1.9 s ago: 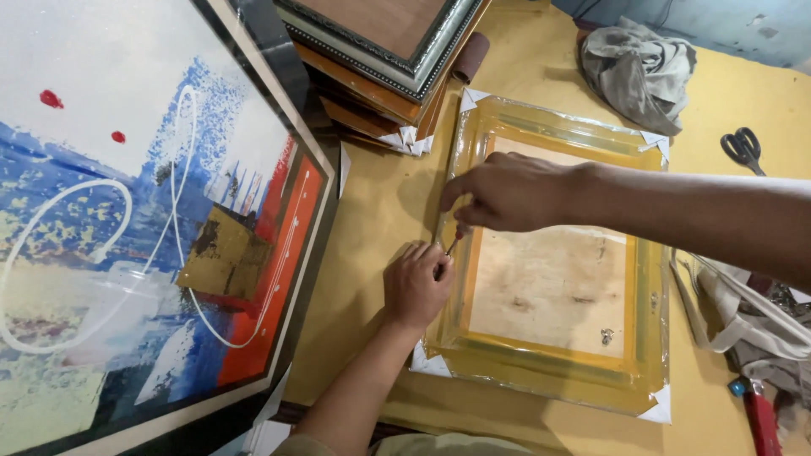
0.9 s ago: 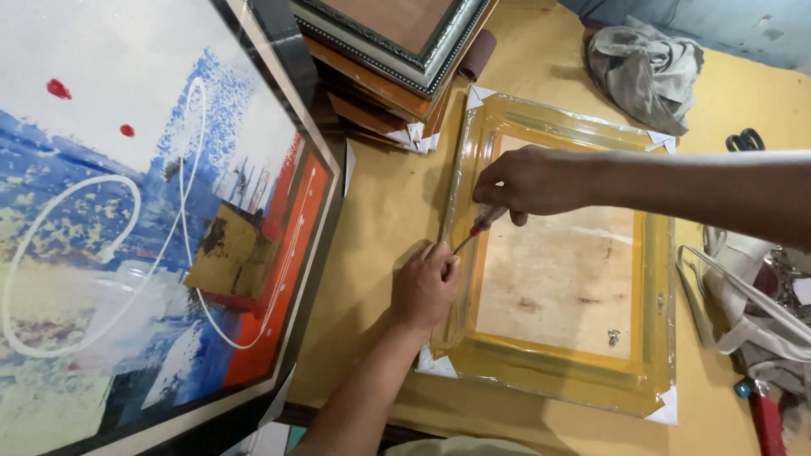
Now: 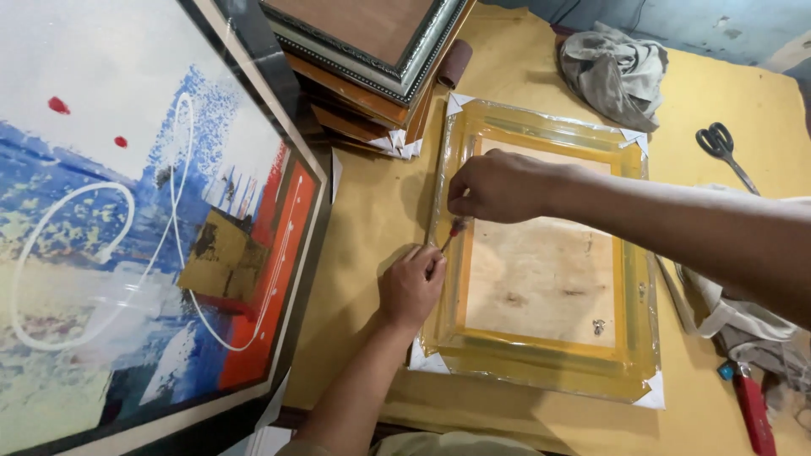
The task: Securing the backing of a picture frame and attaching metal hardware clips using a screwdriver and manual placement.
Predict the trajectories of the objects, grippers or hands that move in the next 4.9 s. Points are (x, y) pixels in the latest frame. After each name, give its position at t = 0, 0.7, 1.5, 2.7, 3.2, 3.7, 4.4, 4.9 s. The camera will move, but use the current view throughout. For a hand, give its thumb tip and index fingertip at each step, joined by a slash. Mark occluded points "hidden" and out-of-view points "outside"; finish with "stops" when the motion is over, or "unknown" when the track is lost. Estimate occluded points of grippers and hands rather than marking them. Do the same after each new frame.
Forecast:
screwdriver with red collar and grey handle: (459, 225) (593, 268) (662, 337) (683, 356) stops
small metal hanger clip: (598, 327) (598, 327) (598, 327) (593, 305) (611, 330) (609, 329) (613, 332) (616, 334)
left hand: (442, 261)/(438, 265) (437, 262)/(440, 262) (434, 267)/(415, 251) (592, 308)/(595, 304) (620, 342)/(621, 331) (613, 337)/(613, 333) (621, 347)/(617, 341) (624, 348)/(623, 346)
right hand: (450, 206)/(451, 208) (625, 281)/(598, 274) (695, 361)/(672, 342) (616, 322)/(604, 310) (622, 339)/(616, 331) stops

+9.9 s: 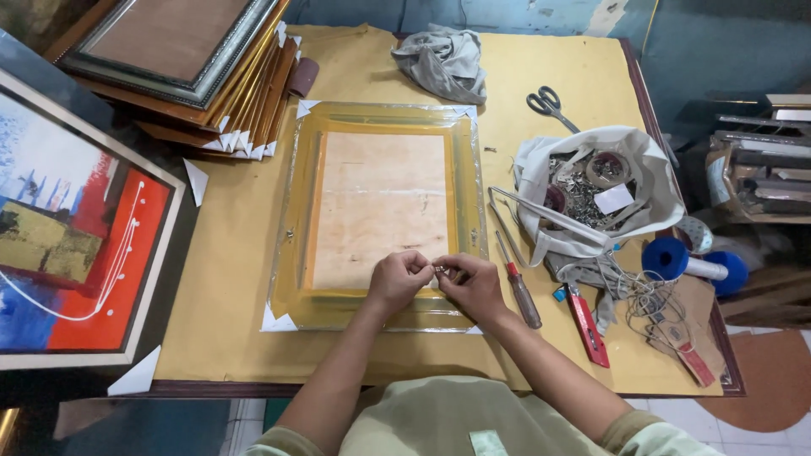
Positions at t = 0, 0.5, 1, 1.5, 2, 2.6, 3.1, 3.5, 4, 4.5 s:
small metal screw: hidden (414, 253) (419, 266) (433, 266) (523, 265) hidden hidden hidden hidden hidden
left hand: (430, 270)/(430, 272) (409, 258)/(412, 264) (420, 267)/(416, 265) (425, 268)/(426, 267) (516, 266)/(521, 264) (633, 252)/(638, 248) (604, 230)/(590, 232) (588, 242)/(592, 224) (584, 242)/(584, 201) (582, 245)/(575, 211)
right hand: (434, 275)/(434, 263) (443, 266)/(439, 256) (445, 259)/(441, 250) (463, 253)/(465, 245) (556, 247)/(551, 235) (682, 170)/(677, 157) (599, 222)/(595, 210) (602, 235)/(603, 233) (607, 212)/(601, 204) (599, 220)/(599, 224)

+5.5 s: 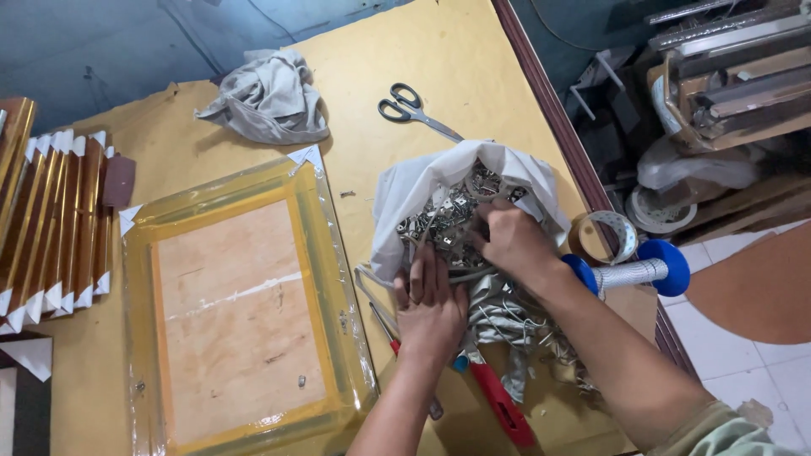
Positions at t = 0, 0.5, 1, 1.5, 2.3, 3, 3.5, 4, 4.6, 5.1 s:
small metal hanger clip: hidden hidden (460, 231) (327, 340) (287, 385) (284, 387) (278, 394) (274, 398) (281, 389) (275, 396)
left hand: (464, 290)/(438, 258) (465, 288)/(443, 261) (466, 303)/(454, 270) (298, 380)/(297, 377) (271, 403)/(274, 395) (275, 403)/(278, 397) (272, 407)/(274, 400) (274, 405)/(269, 404) (280, 398)/(280, 390) (267, 406)/(276, 400)
right hand: (472, 244)/(484, 234) (459, 248)/(461, 239) (457, 231)/(457, 228) (333, 344)/(331, 350) (286, 390)/(289, 391) (289, 390)/(293, 393) (281, 394)/(284, 396) (280, 397)/(275, 403) (277, 394)/(282, 382) (281, 396)/(284, 401)

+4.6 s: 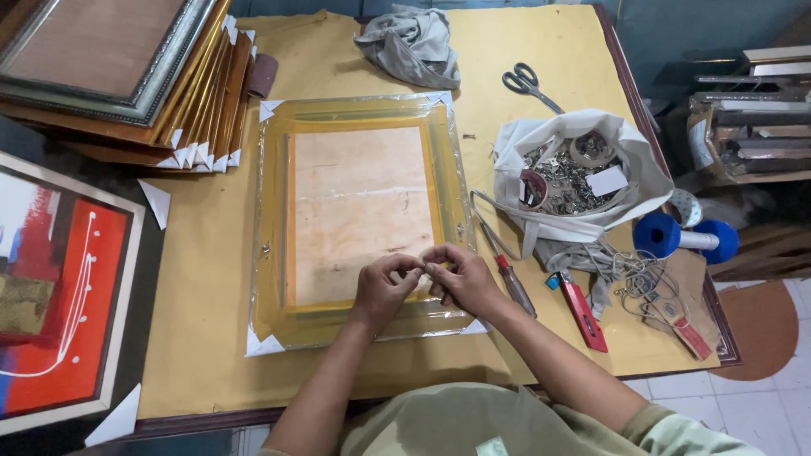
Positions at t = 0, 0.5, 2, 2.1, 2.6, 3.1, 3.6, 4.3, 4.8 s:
left hand: (422, 273)/(422, 268) (418, 273)/(425, 271) (412, 274)/(413, 270) (415, 277)/(415, 271) (417, 274)/(418, 266) (421, 270)/(421, 268) (416, 261)/(417, 268) (418, 260)/(419, 267) (397, 251)/(402, 254)
right hand: (425, 267)/(423, 262) (422, 272)/(419, 279) (420, 269)/(421, 276) (420, 268)/(418, 273) (421, 263)/(419, 273) (428, 270)/(423, 267) (420, 273)/(417, 271) (421, 270)/(415, 260) (431, 268)/(423, 260)

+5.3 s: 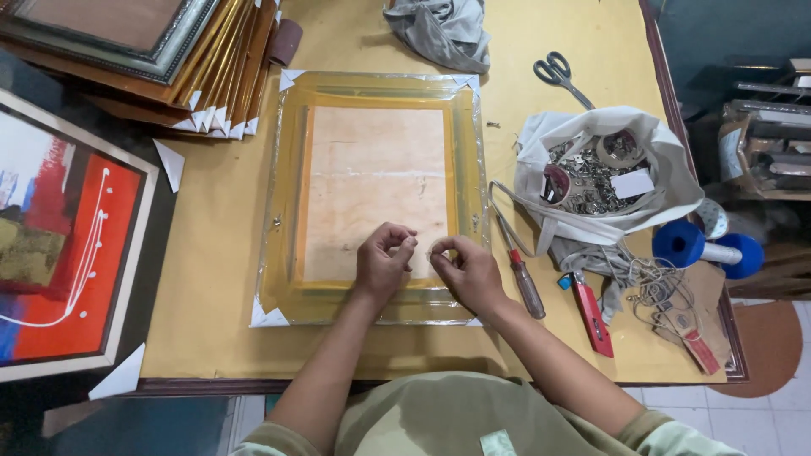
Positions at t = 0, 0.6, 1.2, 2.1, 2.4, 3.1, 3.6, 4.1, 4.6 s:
small metal screw: (414, 237) (432, 251) (430, 252) (432, 255) (432, 249) (434, 247) (424, 241) stops
left hand: (414, 239)/(412, 241) (436, 251)/(437, 245) (430, 254)/(434, 250) (432, 257)/(436, 253) (434, 249)/(436, 251) (432, 248)/(436, 245) (422, 243)/(417, 236) (418, 242)/(411, 230) (417, 244)/(411, 230)

